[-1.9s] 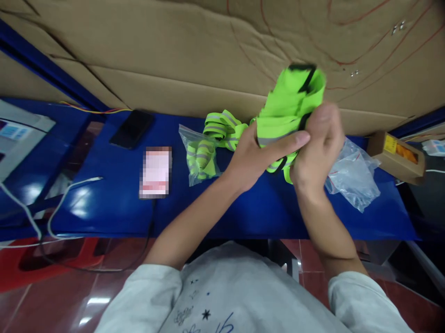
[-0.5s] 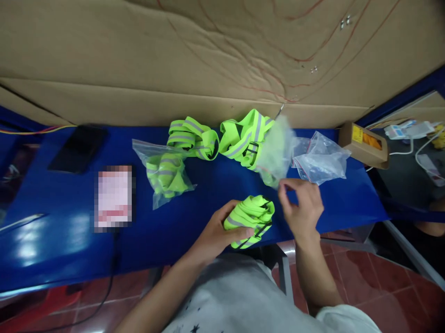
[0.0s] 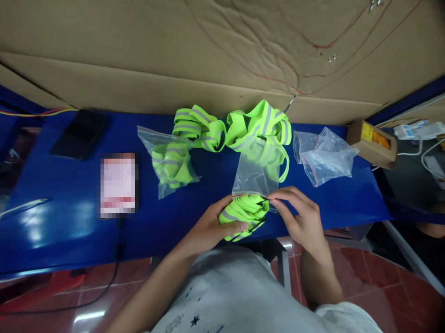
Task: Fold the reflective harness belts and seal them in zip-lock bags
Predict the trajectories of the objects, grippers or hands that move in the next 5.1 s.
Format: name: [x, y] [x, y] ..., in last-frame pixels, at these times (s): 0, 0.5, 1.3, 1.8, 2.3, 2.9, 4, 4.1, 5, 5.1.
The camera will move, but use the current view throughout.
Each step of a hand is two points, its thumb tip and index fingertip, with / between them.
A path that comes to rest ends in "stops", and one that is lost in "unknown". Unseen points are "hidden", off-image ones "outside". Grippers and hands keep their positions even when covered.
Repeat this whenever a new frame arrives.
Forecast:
neon green reflective harness belt: [244, 216] [230, 200] [244, 198] [242, 200] [241, 200] [234, 200] [230, 179] [229, 180] [233, 186] [233, 184]
clear zip-lock bag: [257, 169] [241, 159] [207, 147] [185, 153] [201, 168] [185, 195] [231, 183] [232, 185] [231, 181] [231, 178]
left hand: [253, 225]/[250, 201] [232, 203]/[227, 191] [246, 205]/[239, 183] [225, 185]/[223, 174] [246, 203]/[239, 174] [251, 213]/[243, 185] [239, 190]/[247, 192] [239, 190]/[250, 191] [223, 153]/[236, 156] [222, 155]/[233, 156]
right hand: [273, 203]/[269, 201] [250, 218]/[246, 215] [239, 215]/[251, 198] [239, 206]/[248, 199] [239, 208]/[252, 201] [242, 214]/[241, 201] [253, 212]/[244, 194] [259, 213]/[262, 188] [249, 159]/[246, 154] [250, 159]/[247, 156]

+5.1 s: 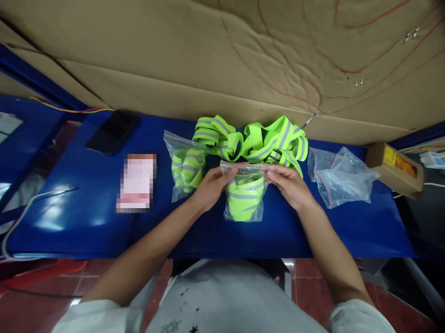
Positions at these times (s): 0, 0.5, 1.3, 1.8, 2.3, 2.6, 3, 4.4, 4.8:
neon green reflective harness belt: [245, 196] [243, 198] [246, 202] [246, 212] [248, 211] [247, 212] [247, 215] [253, 222] [252, 225]
clear zip-lock bag: [245, 191] [243, 193] [246, 195] [246, 204] [248, 205] [246, 205] [246, 210] [251, 218] [251, 221]
left hand: [239, 167]/[248, 168] [227, 163]/[241, 165] [241, 177]/[247, 171] [249, 183]/[254, 181] [245, 179]/[253, 182] [245, 178]/[249, 179] [246, 181]/[248, 182] [248, 186]/[249, 188] [250, 188]/[249, 192]
right hand: [265, 173]/[261, 169] [267, 173]/[268, 177] [260, 177]/[263, 180] [255, 185]/[258, 188] [260, 185]/[260, 185] [258, 184]/[258, 185] [258, 187]/[258, 187] [255, 192]/[256, 193] [251, 193]/[253, 194]

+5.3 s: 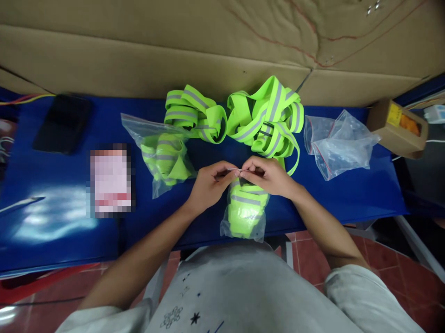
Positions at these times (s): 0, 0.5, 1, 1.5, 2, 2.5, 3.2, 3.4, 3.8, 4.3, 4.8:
neon green reflective harness belt: [247, 209] [248, 196] [206, 141] [242, 201] [303, 152] [331, 130] stops
clear zip-lock bag: [245, 205] [248, 190] [203, 137] [245, 206] [305, 154] [331, 131] [335, 127] stops
neon green reflective harness belt: [195, 114] [195, 114] [195, 114] [195, 114] [204, 117] [208, 116] [225, 113] [212, 109] [206, 142] [197, 170] [170, 124]
left hand: [243, 173]/[240, 175] [232, 160]/[236, 161] [154, 110]/[169, 117] [192, 141]/[210, 144] [199, 131]/[200, 87] unknown
right hand: [241, 176]/[245, 177] [266, 159]/[266, 162] [312, 156]/[308, 155] [238, 213]/[251, 160] unknown

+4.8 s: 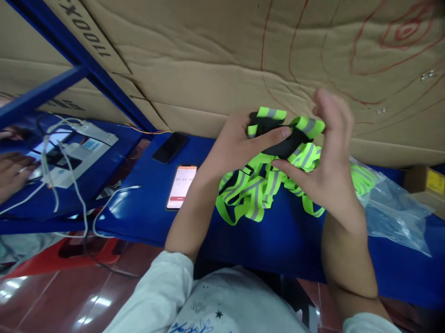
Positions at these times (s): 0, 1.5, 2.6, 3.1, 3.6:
neon green reflective harness belt: [264, 162] [257, 186] [262, 197] [261, 193] [288, 260]
left hand: [294, 129]/[288, 130] [267, 179]/[283, 151] unknown
right hand: [273, 162]/[304, 95] [276, 172]/[277, 144] outside outside outside

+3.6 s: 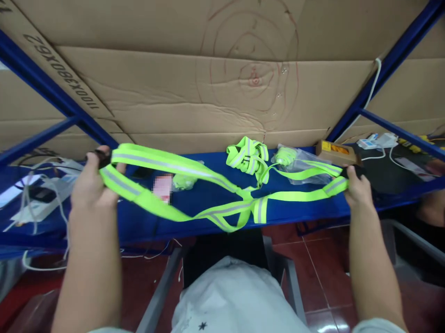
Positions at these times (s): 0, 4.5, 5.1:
neon green reflective harness belt: [236, 199] [250, 192] [250, 194]
left hand: [92, 160]/[105, 147] [212, 181]/[213, 179] [216, 182]/[216, 177]
right hand: [346, 166]/[347, 172] [314, 161]/[316, 163] [310, 161]/[311, 163]

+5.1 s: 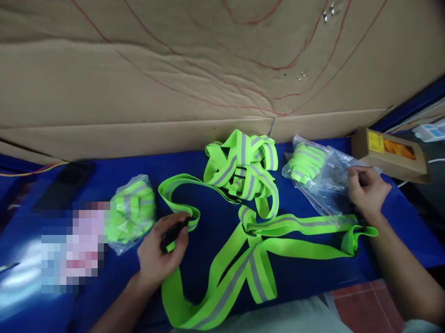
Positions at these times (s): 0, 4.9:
neon green reflective harness belt: [247, 245] [212, 195]
right hand: [350, 169]/[349, 169] [368, 147]/[365, 148]

